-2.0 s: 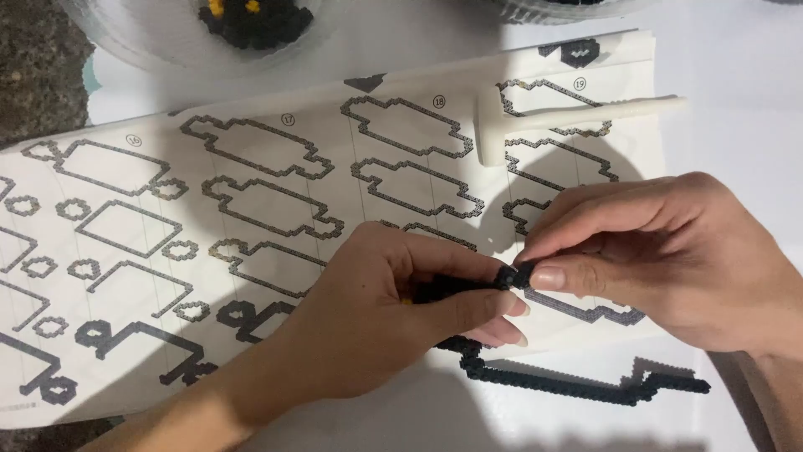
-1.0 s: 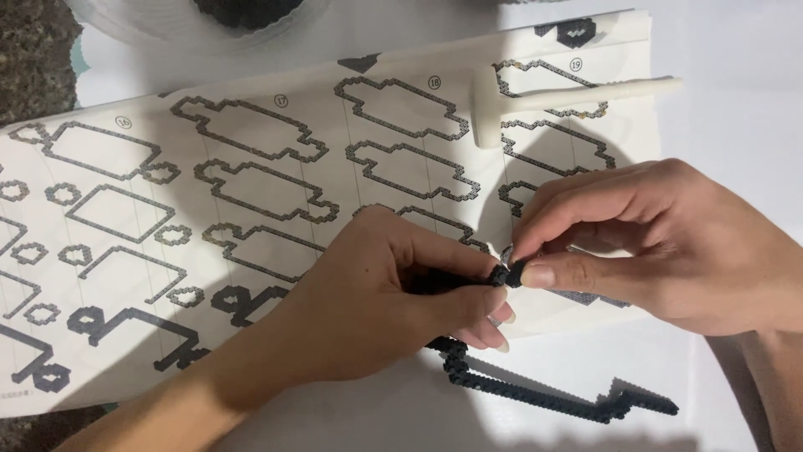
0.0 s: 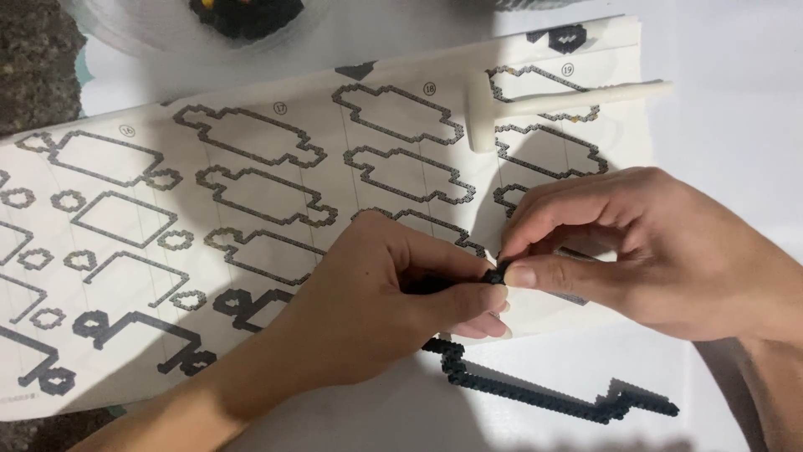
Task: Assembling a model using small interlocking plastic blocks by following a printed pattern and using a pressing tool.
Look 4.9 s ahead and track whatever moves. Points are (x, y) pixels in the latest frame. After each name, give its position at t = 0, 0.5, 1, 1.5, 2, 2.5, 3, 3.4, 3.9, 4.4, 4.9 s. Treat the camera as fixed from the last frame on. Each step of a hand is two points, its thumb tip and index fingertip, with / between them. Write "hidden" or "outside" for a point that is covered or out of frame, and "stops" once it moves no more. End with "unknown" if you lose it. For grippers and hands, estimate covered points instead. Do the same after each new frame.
small white plastic mallet: (542, 103) (542, 103) (552, 111) (575, 133) (591, 205) (623, 201) (603, 189) (585, 185) (571, 199) (613, 203) (587, 139)
black interlocking block frame: (452, 358) (463, 334) (470, 322) (464, 312) (462, 310) (464, 311) (466, 310) (465, 309) (464, 312) (462, 313) (469, 310)
small black block: (503, 269) (513, 240) hidden hidden hidden hidden hidden hidden hidden hidden hidden
left hand: (501, 297)/(510, 302) (503, 271)/(502, 256) (476, 213)/(460, 102) (444, 193)/(400, 147) (448, 192)/(400, 139) (448, 196)/(403, 143) (450, 197)/(404, 145) (450, 197)/(407, 142) (449, 198)/(406, 142) (449, 202)/(404, 145) (463, 202)/(432, 157)
right hand: (515, 279)/(496, 278) (655, 111)/(626, 118) (665, 101)/(690, 92) (702, 53)/(737, 165) (662, 120)/(684, 193) (684, 100)/(723, 166) (687, 99)/(713, 162) (677, 103)/(695, 161) (693, 113)/(731, 167) (684, 117)/(736, 139) (725, 75)/(698, 131)

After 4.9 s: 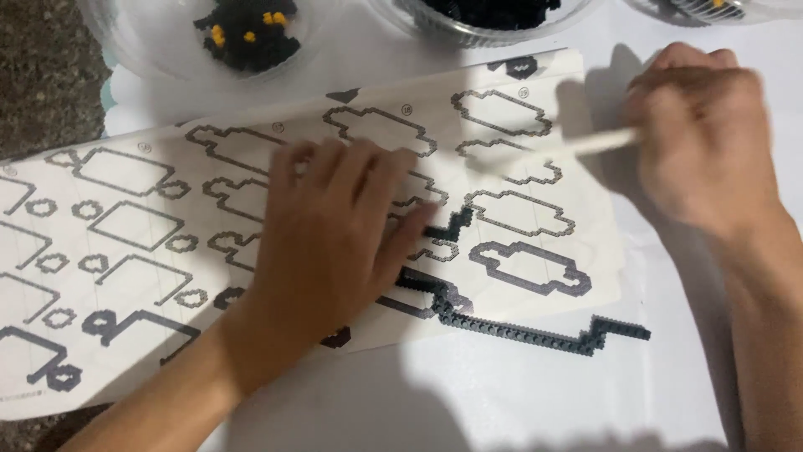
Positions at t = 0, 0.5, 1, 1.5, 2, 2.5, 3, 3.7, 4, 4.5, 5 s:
small white plastic mallet: (546, 152) (497, 130) (495, 125) (508, 131) stops
black interlocking block frame: (443, 298) (439, 314) (438, 319) (470, 309) (413, 353) (393, 337) (404, 311) (418, 293) (417, 293) (408, 293) (402, 295)
short black brick: hidden hidden hidden hidden hidden outside (694, 59) (617, 96) (544, 187) (488, 227) (479, 222)
left hand: (435, 203)/(409, 166) (474, 256)/(463, 233) (464, 254)/(487, 245) (456, 232)/(488, 241) (449, 257)/(497, 242) (452, 228)/(468, 253) (455, 226)/(457, 256) (445, 217)/(466, 235) (441, 215)/(461, 233) (440, 210)/(465, 222) (435, 210)/(464, 225)
right hand: (651, 96)/(637, 143) (578, 77)/(603, 127) (565, 83)/(586, 95) (634, 34)/(637, 62) outside outside (685, 77)/(692, 48) (622, 112)/(604, 94) (569, 193)/(529, 182) (505, 239)/(484, 216) (493, 239)/(473, 225)

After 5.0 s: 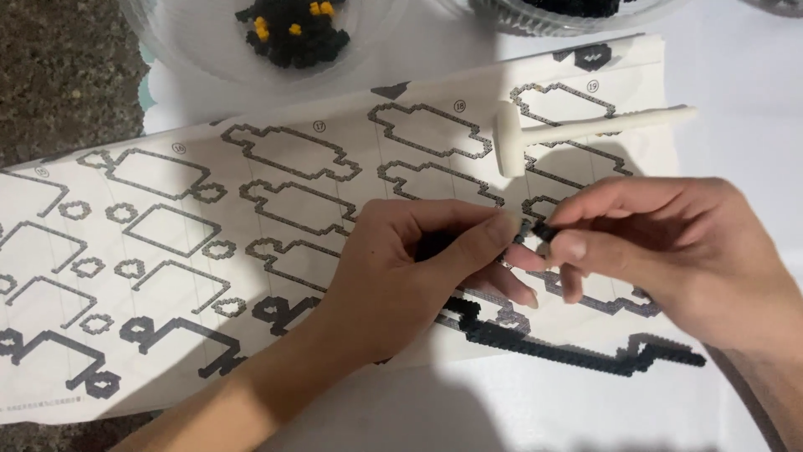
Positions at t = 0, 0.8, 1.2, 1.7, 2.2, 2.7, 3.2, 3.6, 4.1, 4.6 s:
small white plastic mallet: (577, 131) (577, 131) (577, 131) (577, 131) (577, 131) (568, 127) (620, 167) (657, 198) (694, 175) (626, 178)
black interlocking block frame: (468, 316) (460, 328) (464, 333) (469, 337) (474, 334) (507, 332) (504, 323) stops
short black brick: (545, 232) (548, 254) (545, 252) (547, 249) (546, 246) (569, 230) (563, 234) stops
left hand: (511, 225)/(536, 239) (515, 242)/(538, 252) (521, 250)/(537, 248) (533, 258)/(543, 255) (533, 264)/(541, 246) (533, 244)/(519, 213) (495, 226)/(471, 239) stops
right hand: (561, 252)/(537, 235) (572, 275)/(552, 242) (570, 274)/(549, 241) (553, 272)/(534, 256) (552, 265)/(542, 264) (639, 151)/(642, 97) (744, 80)/(709, 97) (733, 94)/(728, 163) (729, 87)/(738, 157) (717, 86)/(684, 139)

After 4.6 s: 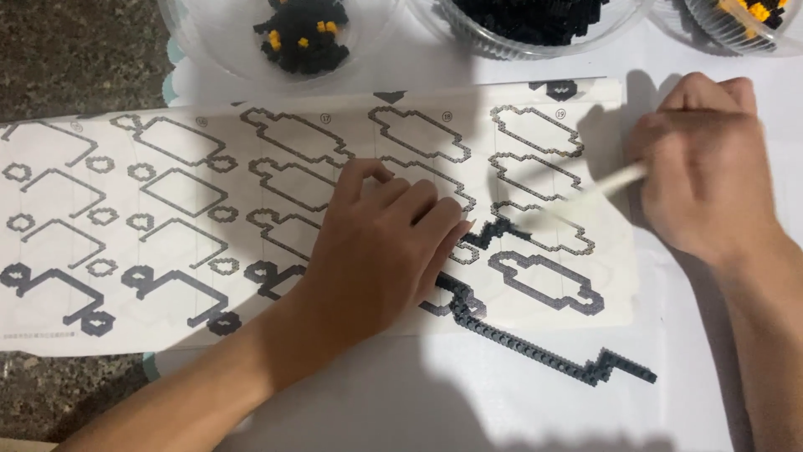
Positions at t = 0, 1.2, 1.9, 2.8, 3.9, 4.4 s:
small white plastic mallet: (587, 198) (563, 124) (535, 120) (542, 128) stops
black interlocking block frame: (460, 300) (478, 312) (446, 326) (390, 355) (434, 319) (440, 282)
short black brick: (518, 231) (533, 239) hidden hidden hidden hidden
tiny black block: hidden hidden hidden hidden (627, 103) (587, 167)
left hand: (462, 215)/(447, 226) (522, 283)/(499, 207) (508, 300)/(517, 265) (473, 313)/(502, 329) (500, 256)/(518, 266) (479, 221)/(483, 229)
right hand: (658, 126)/(634, 168) (611, 136)/(613, 130) (588, 119)/(613, 79) (321, 6)/(362, 50) (641, 109)/(620, 90) (602, 178)/(580, 162)

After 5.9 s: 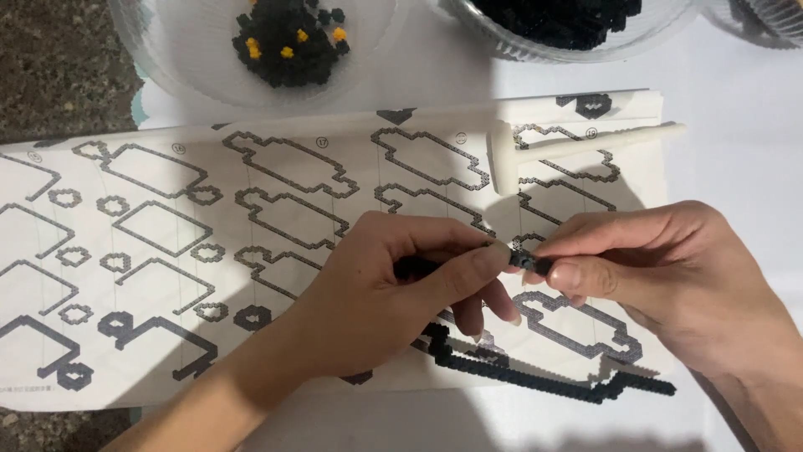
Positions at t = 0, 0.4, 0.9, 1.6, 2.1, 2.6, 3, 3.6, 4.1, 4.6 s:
small white plastic mallet: (567, 148) (567, 148) (567, 148) (567, 148) (567, 148) (567, 148) (567, 148) (567, 148) (559, 155) (612, 239)
black interlocking block frame: (438, 339) (446, 340) (452, 346) (446, 351) (442, 356) (443, 362) (446, 362) (445, 362) (473, 373) (457, 355)
tiny black block: (543, 266) (542, 264) (546, 263) (540, 273) (536, 274) (525, 275) (522, 269) (524, 271) hidden hidden
left hand: (500, 261)/(516, 283) (502, 261)/(517, 282) (503, 261)/(524, 289) (505, 275)/(527, 290) (505, 278)/(528, 302) (506, 288)/(534, 286) (507, 284)/(529, 288) (506, 287)/(524, 281) (525, 281)/(515, 254) (473, 232)/(429, 227)
right hand: (550, 278)/(536, 247) (550, 276)/(535, 244) (553, 272)/(535, 244) (551, 283)/(537, 253) (545, 285)/(536, 261) (533, 284)/(521, 270) (529, 281)/(521, 262) (551, 294)/(529, 257) (601, 168)/(605, 130) (683, 154)/(736, 232)

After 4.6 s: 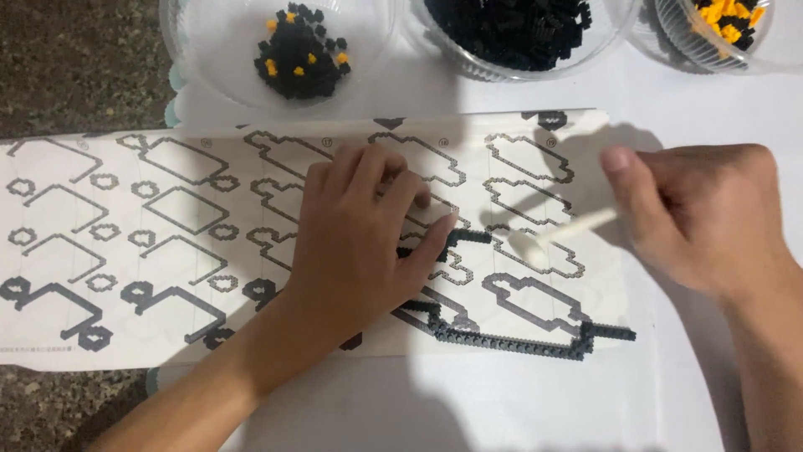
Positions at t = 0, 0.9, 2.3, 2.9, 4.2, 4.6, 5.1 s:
small white plastic mallet: (568, 230) (587, 230) (548, 154) (546, 155) (551, 161) (552, 156) (567, 143)
black interlocking block frame: (434, 316) (437, 319) (426, 337) (431, 360) (502, 320) (506, 323) (466, 356)
left hand: (450, 215)/(413, 210) (453, 222)/(417, 212) (487, 262)/(471, 258) (490, 263)/(478, 269) (498, 296)/(506, 256) (508, 330)/(525, 311) (498, 291)/(522, 287)
right hand: (617, 157)/(663, 221) (606, 141)/(620, 219) (586, 120)/(600, 137) (582, 119)/(602, 142) (585, 120)/(608, 139) (589, 120)/(605, 136) (616, 27)/(639, 44)

